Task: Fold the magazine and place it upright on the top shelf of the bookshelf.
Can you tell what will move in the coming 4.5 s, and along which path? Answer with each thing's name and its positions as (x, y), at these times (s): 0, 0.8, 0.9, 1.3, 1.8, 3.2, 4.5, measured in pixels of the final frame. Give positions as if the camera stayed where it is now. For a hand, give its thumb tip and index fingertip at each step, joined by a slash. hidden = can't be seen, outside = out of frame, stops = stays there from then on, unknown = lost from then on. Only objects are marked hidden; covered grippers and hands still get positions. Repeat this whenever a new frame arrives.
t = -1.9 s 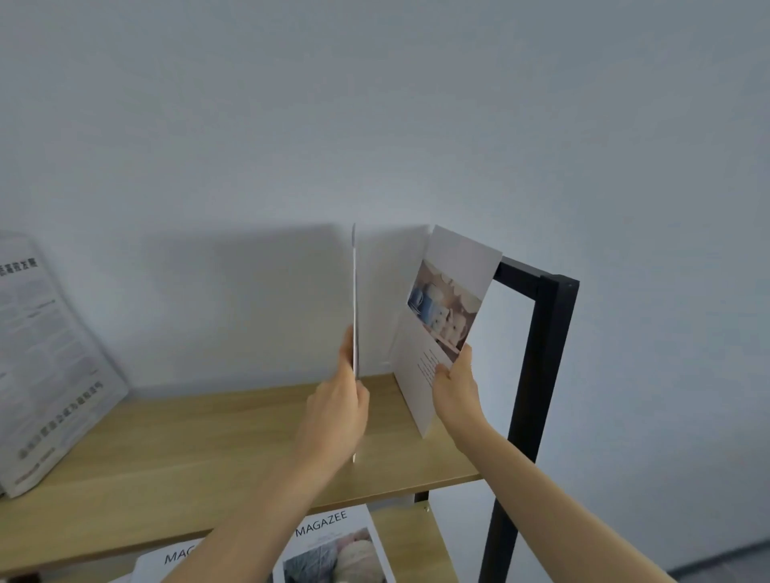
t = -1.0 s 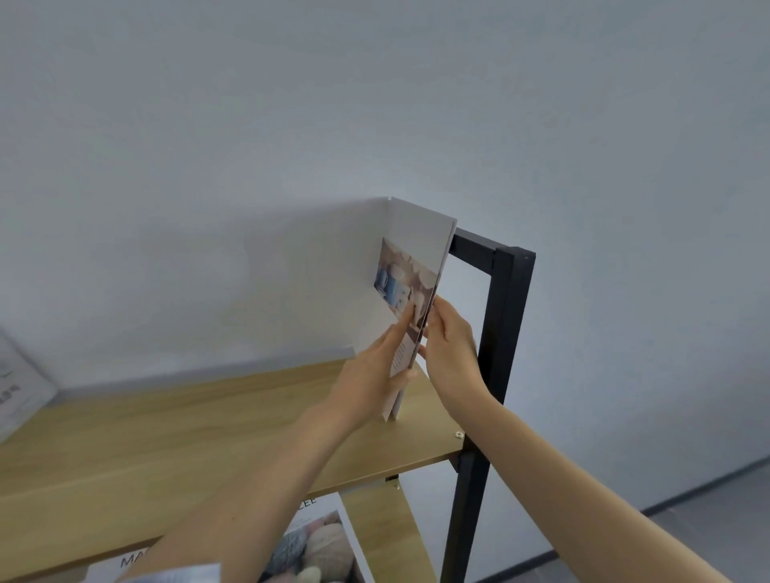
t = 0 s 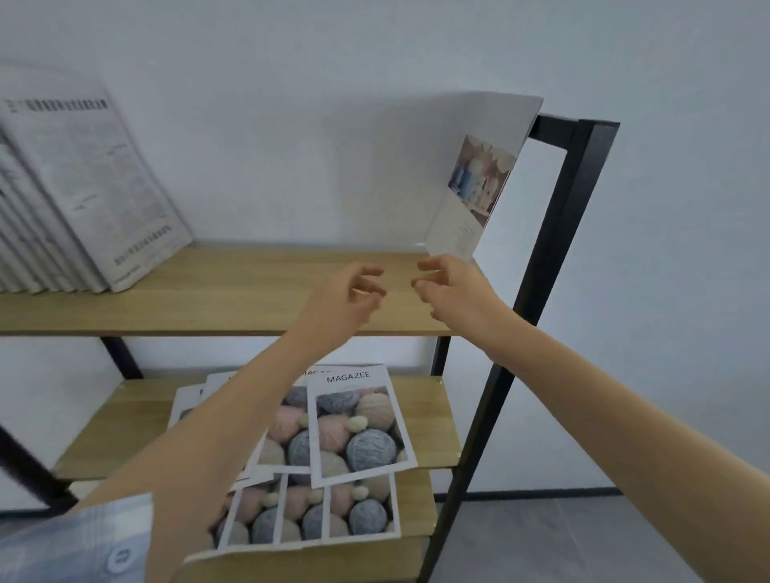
white MAGAZEE magazine with yarn cover: (357, 423) (357, 423) (357, 423) (372, 424) (350, 439) (401, 217) (495, 192)
white MAGAZEE magazine with yarn cover: (288, 427) (288, 427) (288, 427) (294, 426) (287, 469) (287, 217) (458, 205)
left hand: (375, 298)/(384, 275) (254, 436)/(259, 426) (256, 426)/(256, 417) (268, 422)/(273, 415) (267, 458)/(262, 467) (242, 258)/(188, 303) (466, 225)/(457, 200)
right hand: (419, 280)/(418, 260) (322, 421)/(321, 435) (315, 419)/(326, 426) (321, 446)/(336, 412) (320, 446)/(324, 431) (389, 256)/(379, 213) (475, 199)/(499, 174)

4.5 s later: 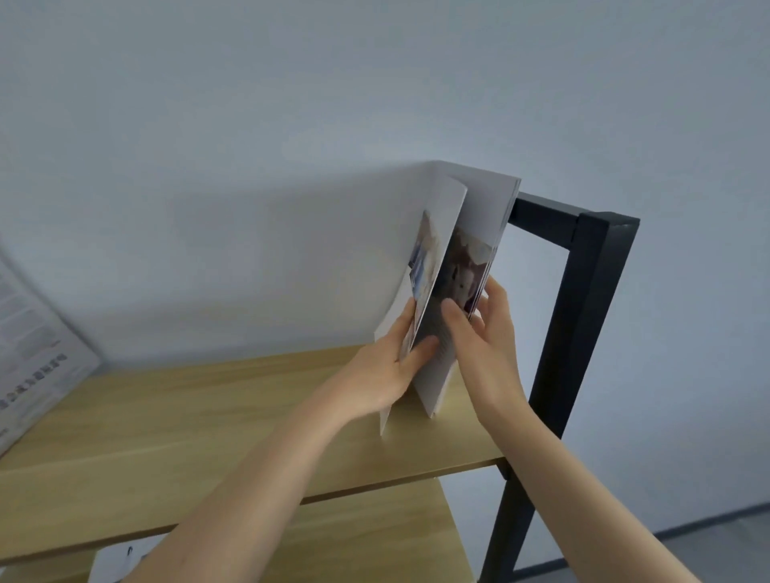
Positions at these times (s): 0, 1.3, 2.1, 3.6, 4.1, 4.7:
white MAGAZEE magazine with yarn cover: (422, 276) (449, 285) stops
white MAGAZEE magazine with yarn cover: outside outside outside outside outside (28, 505)
left hand: (441, 335)/(424, 294) (377, 424)/(373, 379) outside outside unknown
right hand: (447, 302)/(470, 266) (437, 387)/(462, 354) outside outside outside outside

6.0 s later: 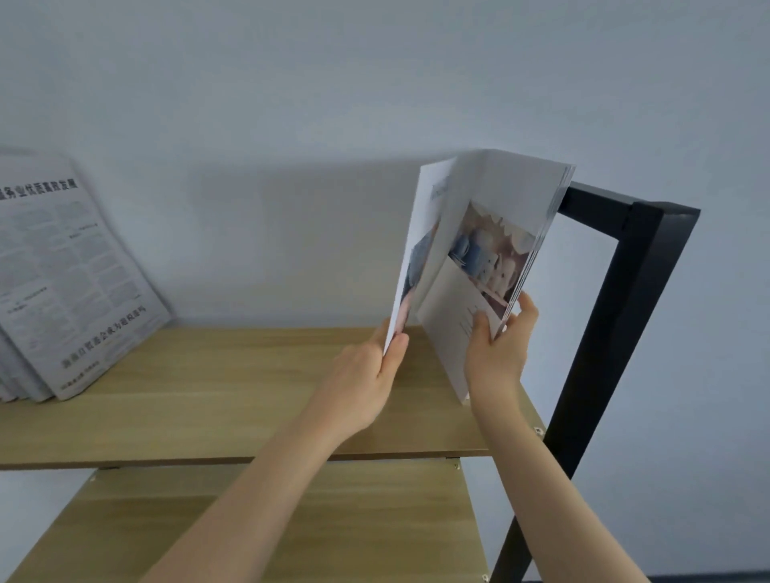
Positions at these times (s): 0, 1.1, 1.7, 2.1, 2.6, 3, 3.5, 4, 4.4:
white MAGAZEE magazine with yarn cover: (416, 255) (507, 263) (312, 518) stops
left hand: (404, 328)/(400, 319) (493, 358)/(480, 292) (425, 411)/(428, 374) (292, 550)/(311, 528) outside outside outside outside outside
right hand: (482, 310)/(514, 286) (502, 303)/(521, 269) (473, 368)/(503, 337) (363, 516)/(376, 473) outside outside outside outside outside

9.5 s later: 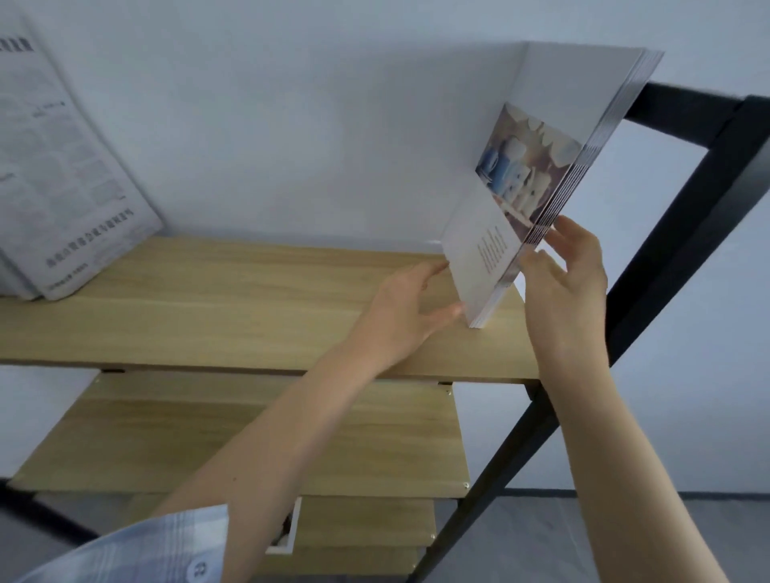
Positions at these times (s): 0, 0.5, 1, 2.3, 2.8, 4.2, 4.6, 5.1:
white MAGAZEE magazine with yarn cover: (529, 180) (507, 190) stops
white MAGAZEE magazine with yarn cover: (286, 529) (286, 529) (286, 529) (278, 481) (279, 519) outside (232, 265) (483, 163)
white MAGAZEE magazine with yarn cover: (187, 527) (187, 527) (187, 527) (206, 504) (216, 547) outside outside (296, 175)
left hand: (465, 306)/(447, 260) (167, 473)/(192, 429) outside (182, 528)/(183, 520) (190, 557)/(188, 547) unknown
right hand: (533, 242)/(562, 207) (310, 461)/(334, 405) outside/(194, 554) (215, 527)/(239, 489) (238, 534)/(243, 538) outside (179, 540)/(92, 486) (506, 241)/(505, 189)

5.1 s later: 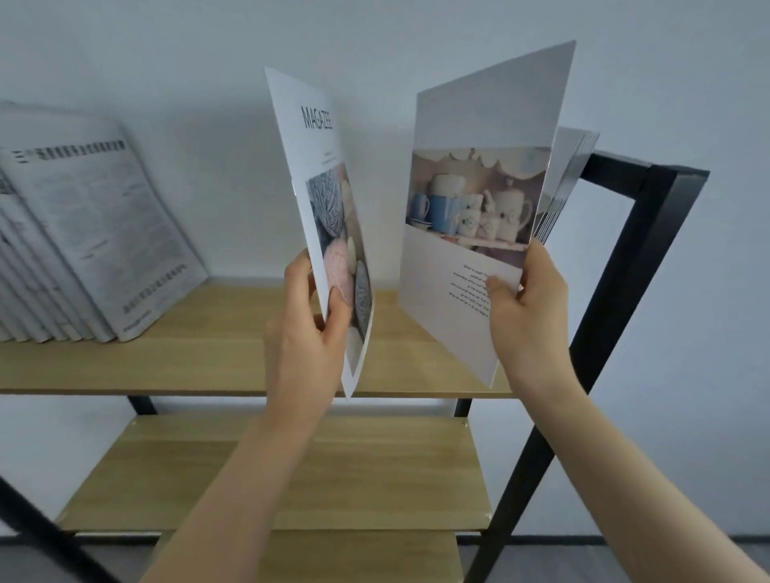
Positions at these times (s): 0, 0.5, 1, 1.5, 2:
white MAGAZEE magazine with yarn cover: (475, 216) (505, 224) (516, 228) (509, 228) hidden
white MAGAZEE magazine with yarn cover: (331, 234) (372, 236) (378, 234) (415, 226) (512, 224)
left hand: (337, 288)/(328, 251) (371, 295)/(359, 265) (376, 299)/(367, 261) (419, 289)/(410, 242) (507, 295)/(503, 239)
right hand: (496, 276)/(491, 238) (499, 296)/(510, 264) (496, 285)/(544, 252) (497, 265)/(535, 242) (539, 239)/(535, 229)

